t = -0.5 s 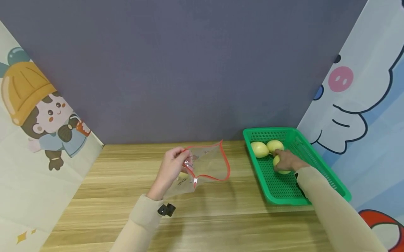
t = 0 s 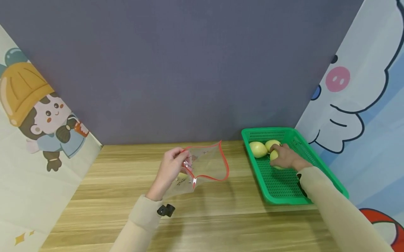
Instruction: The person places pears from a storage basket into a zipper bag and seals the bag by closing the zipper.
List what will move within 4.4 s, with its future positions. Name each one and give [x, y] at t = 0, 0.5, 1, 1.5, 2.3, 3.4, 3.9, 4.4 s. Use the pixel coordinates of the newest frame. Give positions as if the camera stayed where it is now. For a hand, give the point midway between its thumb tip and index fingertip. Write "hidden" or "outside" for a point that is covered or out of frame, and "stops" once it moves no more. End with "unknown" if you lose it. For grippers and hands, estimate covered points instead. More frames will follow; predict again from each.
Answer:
clear zipper bag with red seal: [201, 167] [202, 167] [202, 168] [202, 168] [203, 168] [201, 167] [200, 167] [202, 176]
yellow pear: [276, 160] [271, 154] [264, 150] [256, 148] [239, 151] [221, 163] [220, 164] [191, 184]
right hand: [273, 158] [268, 152] [261, 149] [252, 146] [232, 151] [214, 166] [212, 167] [215, 163]

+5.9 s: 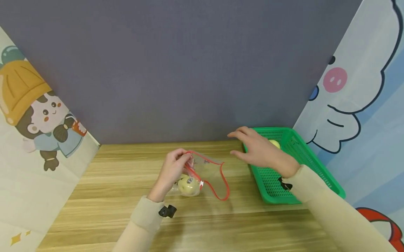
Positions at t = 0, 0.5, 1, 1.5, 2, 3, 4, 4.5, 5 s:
clear zipper bag with red seal: [202, 176] [202, 175] [199, 174] [197, 173] [193, 172] [185, 171] stops
yellow pear: [188, 185] [188, 185] [187, 184] [185, 183] [184, 183] [179, 183] stops
left hand: [193, 157] [191, 157] [189, 156] [186, 155] [182, 154] [172, 154] stops
right hand: [232, 146] [244, 140] [251, 137] [254, 138] [254, 140] [254, 145] [257, 149] [255, 148] [258, 153]

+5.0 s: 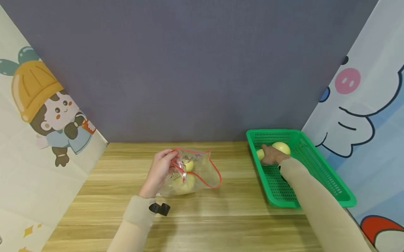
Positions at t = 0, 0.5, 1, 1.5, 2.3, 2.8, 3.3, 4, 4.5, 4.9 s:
yellow pear: [263, 155] [267, 159] [270, 157] [268, 155] [262, 150] [256, 149] [253, 147] [242, 151] [234, 158] [222, 166]
right hand: [264, 155] [267, 158] [268, 157] [266, 155] [259, 151] [253, 150] [252, 147] [241, 153] [233, 161] [222, 168]

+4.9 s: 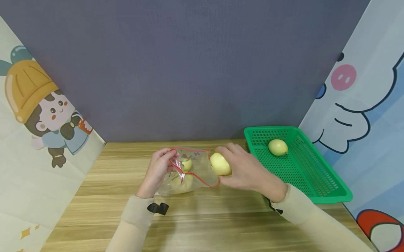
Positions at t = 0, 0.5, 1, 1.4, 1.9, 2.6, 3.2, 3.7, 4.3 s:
yellow pear: [182, 182] [183, 182] [182, 182] [182, 182] [182, 182] [169, 183] stops
yellow pear: [220, 164] [210, 168] [208, 169] [208, 171] [206, 173] [191, 178] stops
right hand: [220, 166] [209, 170] [207, 171] [208, 173] [207, 174] [213, 169] [227, 158] [240, 151] [252, 143]

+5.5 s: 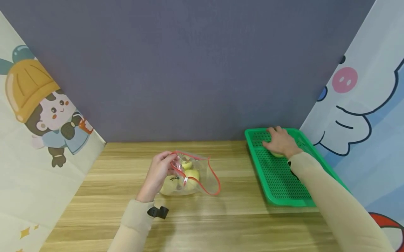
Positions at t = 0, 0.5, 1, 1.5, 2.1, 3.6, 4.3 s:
yellow pear: [278, 152] [278, 152] [275, 148] [277, 149] [276, 154] [272, 155] [267, 149]
right hand: [267, 136] [271, 139] [275, 147] [279, 148] [279, 153] [270, 152] [264, 147]

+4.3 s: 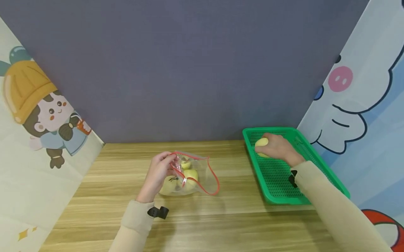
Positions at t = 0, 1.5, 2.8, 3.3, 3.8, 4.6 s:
yellow pear: [263, 147] [245, 149] [229, 162] [219, 170] [213, 172] [210, 174]
right hand: [262, 146] [241, 149] [224, 164] [214, 173] [209, 174] [204, 177]

